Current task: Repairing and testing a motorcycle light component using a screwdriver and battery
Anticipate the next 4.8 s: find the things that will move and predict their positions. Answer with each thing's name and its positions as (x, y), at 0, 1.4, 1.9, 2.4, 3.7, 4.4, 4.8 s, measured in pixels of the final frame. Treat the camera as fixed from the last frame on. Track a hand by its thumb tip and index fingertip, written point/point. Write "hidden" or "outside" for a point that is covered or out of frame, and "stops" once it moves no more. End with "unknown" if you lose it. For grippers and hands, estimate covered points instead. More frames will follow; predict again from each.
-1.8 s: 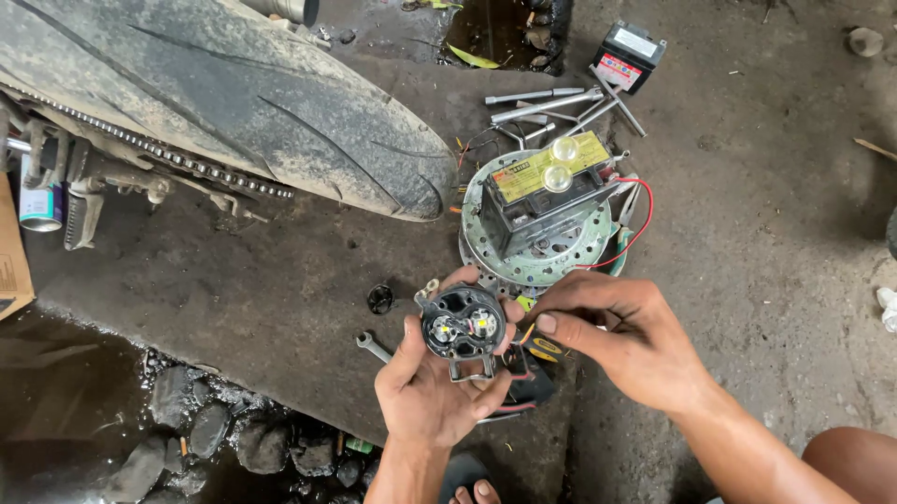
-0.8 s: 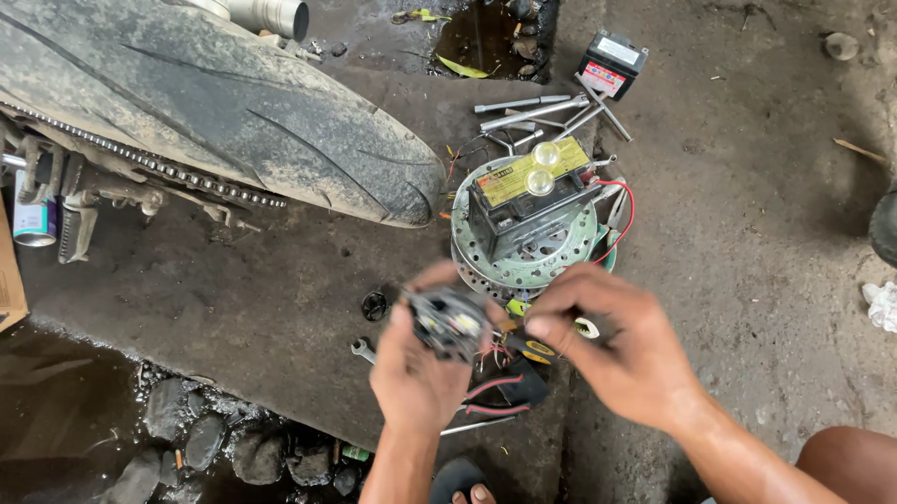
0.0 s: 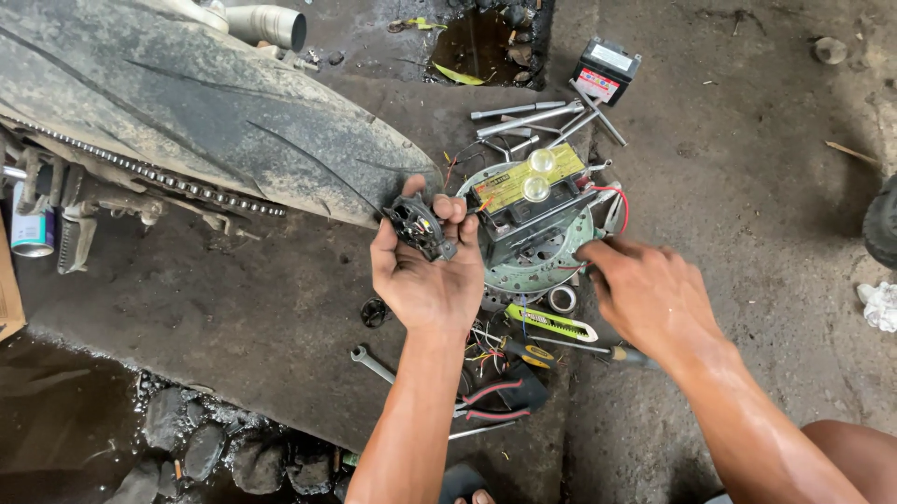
black round LED light unit with wires: (418, 228) (424, 233) (416, 229) (422, 229) (489, 337) (435, 312) (387, 293)
red battery lead wire: (624, 221) (604, 217) (604, 222) (605, 222) (608, 233) stops
left hand: (385, 225)/(415, 185) (392, 217)/(414, 172) (377, 219)/(406, 171) (378, 211)/(403, 184) (457, 381)/(475, 289) (446, 374)/(412, 251) (407, 319)/(356, 251)
right hand: (597, 278)/(587, 265) (538, 260)/(524, 228) (537, 273)/(520, 238) (543, 270)/(521, 234) (556, 335)/(543, 312) (556, 313)/(542, 306) (567, 344)/(554, 340)

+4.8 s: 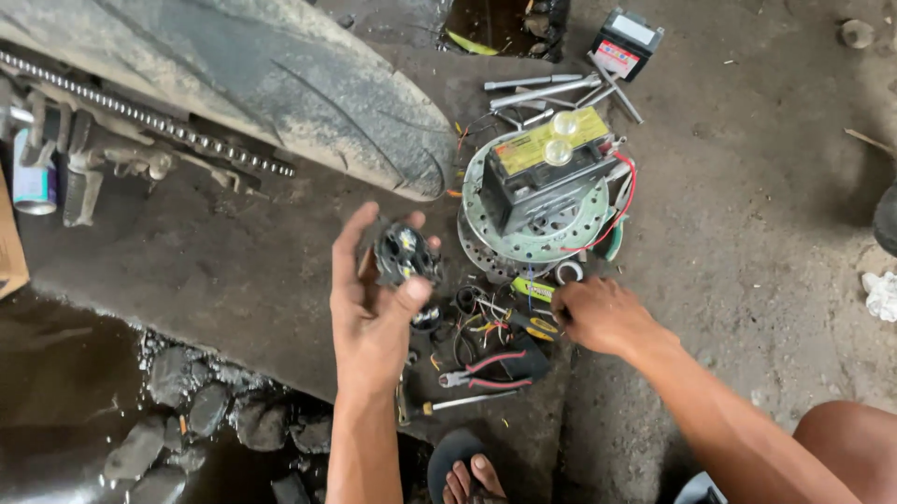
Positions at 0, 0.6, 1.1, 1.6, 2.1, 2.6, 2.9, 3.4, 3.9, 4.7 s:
black round LED light unit with wires: (405, 255) (375, 260) (441, 274) (439, 297) (391, 308) (403, 314) (395, 311) (386, 314) (388, 318) (399, 308)
black and yellow screwdriver: (534, 325) (534, 325) (523, 320) (514, 317) (476, 336) (457, 337) (446, 339) (439, 344) (447, 343) (460, 344)
left hand: (425, 282)/(374, 212) (375, 281)/(366, 223) (461, 301)/(434, 253) (407, 269)/(436, 243) (316, 291)/(407, 271) (338, 297)/(418, 286) (326, 285)/(398, 279) (314, 289)/(379, 283) (303, 300)/(388, 284) (323, 278)/(383, 277)
right hand: (574, 321)/(561, 316) (504, 414)/(508, 414) (533, 352)/(521, 325) (520, 335)/(530, 315) (510, 370)/(468, 329) (496, 389)/(463, 336) (482, 377)/(449, 335) (473, 379)/(445, 343) (490, 377)/(454, 343) (475, 365)/(447, 325)

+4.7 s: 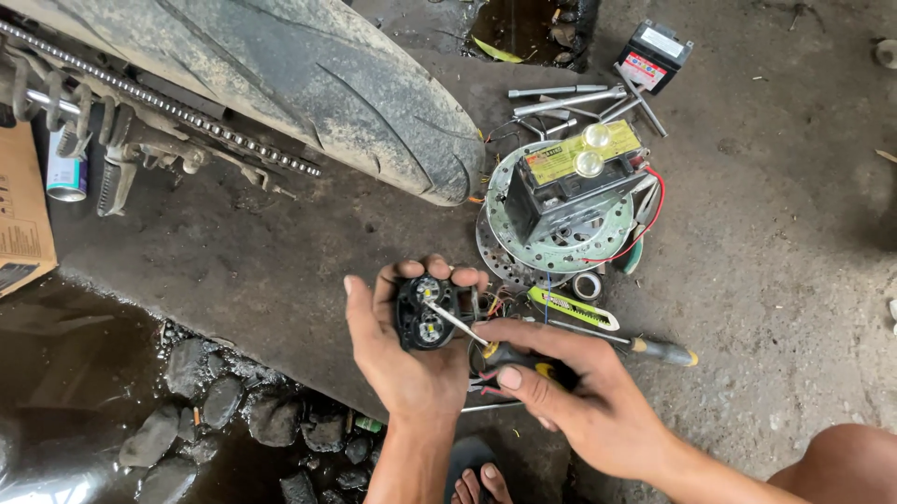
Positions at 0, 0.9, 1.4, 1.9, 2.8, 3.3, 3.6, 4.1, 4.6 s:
black round LED light unit with wires: (426, 312) (410, 330) (435, 333) (402, 343) (396, 337) (413, 344) (431, 353) (443, 357) (454, 362)
black and yellow screwdriver: (505, 354) (493, 373) (512, 366) (505, 362) (504, 360) (533, 357) (538, 361) stops
left hand: (352, 279)/(412, 281) (315, 313)/(400, 306) (340, 299)/(427, 306) (306, 336)/(410, 325) (290, 333)/(416, 314) (299, 319)/(453, 320) (318, 292)/(465, 331) (338, 285)/(475, 334) (366, 280)/(493, 344)
right hand: (504, 373)/(475, 331) (498, 400)/(473, 355) (509, 381)/(470, 368) (514, 388)/(479, 357) (511, 375)/(481, 354) (542, 373)/(506, 360) (552, 378)/(516, 366) (561, 380)/(523, 370) (559, 381)/(518, 366)

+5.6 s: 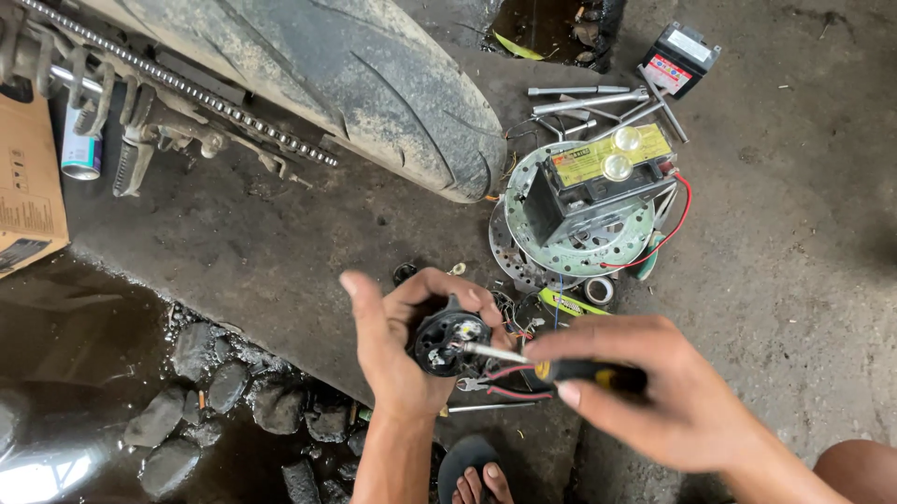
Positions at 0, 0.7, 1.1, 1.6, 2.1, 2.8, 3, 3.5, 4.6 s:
black round LED light unit with wires: (451, 342) (441, 317) (433, 310) (510, 296) (521, 345) (528, 326) (530, 304) (553, 340) (525, 338)
black and yellow screwdriver: (558, 370) (525, 366) (598, 310) (610, 317) (639, 325) (627, 336) (608, 369) (626, 356) (626, 367)
left hand: (349, 279)/(473, 311) (351, 289)/(427, 285) (350, 274)/(423, 277) (509, 320)/(527, 287) (499, 331)/(513, 266) (502, 324)/(539, 302) (498, 298)/(530, 266) (545, 360)/(578, 298) (495, 314)/(547, 284)
right hand: (560, 384)/(526, 363) (527, 377)/(500, 352) (598, 332)/(594, 289) (555, 307)/(561, 317) (589, 319)/(595, 356) (556, 337)/(574, 295) (550, 349)/(559, 311) (568, 344)/(567, 369) (570, 344)/(563, 334)

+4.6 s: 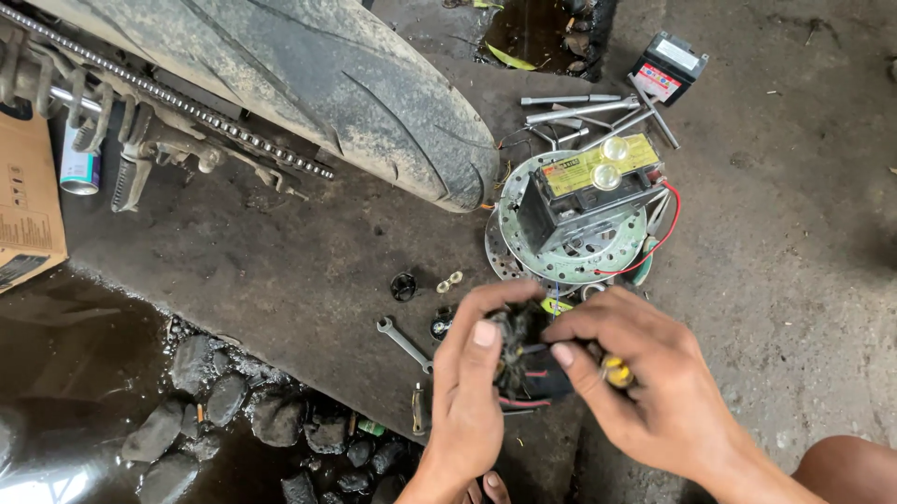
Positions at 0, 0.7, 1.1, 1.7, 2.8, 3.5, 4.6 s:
black round LED light unit with wires: (516, 346) (523, 371) (533, 373) (545, 379) (531, 424) (490, 355) (518, 355)
black and yellow screwdriver: (615, 372) (609, 389) (598, 407) (620, 389) (696, 287) (600, 343) (647, 335)
left hand: (484, 322)/(536, 292) (486, 317)/(532, 336) (502, 330)/(543, 328) (517, 342)/(550, 330) (503, 365)/(520, 372) (512, 368)/(517, 324) (566, 408)/(501, 302)
right hand: (560, 350)/(554, 341) (540, 361)/(535, 333) (559, 354)/(549, 339) (558, 368)/(556, 343) (672, 268)/(678, 276) (538, 339)/(536, 333) (588, 335)/(573, 299)

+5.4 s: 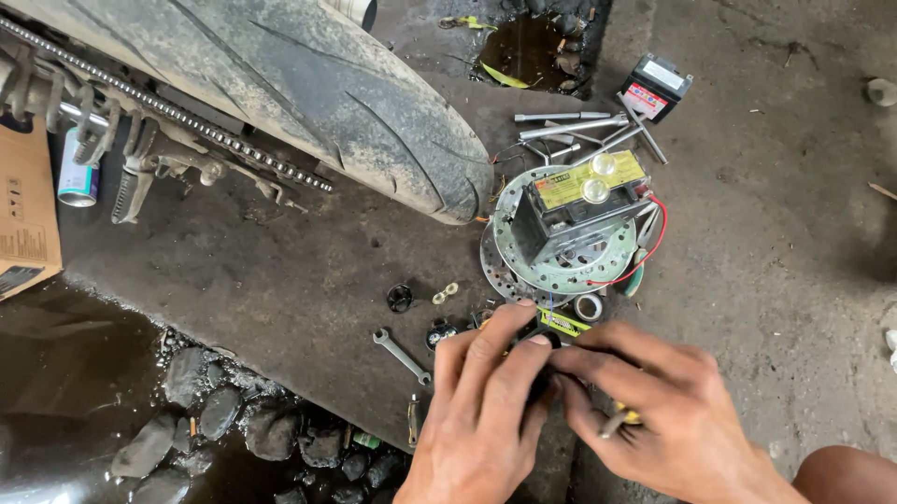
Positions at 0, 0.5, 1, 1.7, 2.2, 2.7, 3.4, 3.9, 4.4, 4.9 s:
black round LED light unit with wires: (540, 361) (550, 405) (549, 394) (554, 398) (538, 381) (543, 364) (560, 358) (567, 360) (514, 339) (476, 293)
black and yellow screwdriver: (625, 413) (623, 407) (649, 389) (656, 399) (646, 381) (630, 401) (635, 372) (642, 363) (678, 334) (688, 298)
left hand: (537, 376)/(534, 342) (565, 412)/(562, 348) (583, 418)/(561, 347) (579, 416)/(567, 362) (565, 412)/(537, 351) (545, 380)/(554, 337) (555, 369)/(578, 340) (567, 380)/(566, 333) (533, 391)/(503, 297) (461, 318)/(471, 268)
right hand: (560, 381)/(547, 363) (589, 389)/(563, 375) (594, 378)/(587, 378) (587, 378)/(584, 380) (569, 372)/(568, 369) (569, 362)/(562, 352) (591, 361)/(578, 358) (601, 357)/(591, 363) (615, 328)/(601, 317) (619, 294)/(628, 286)

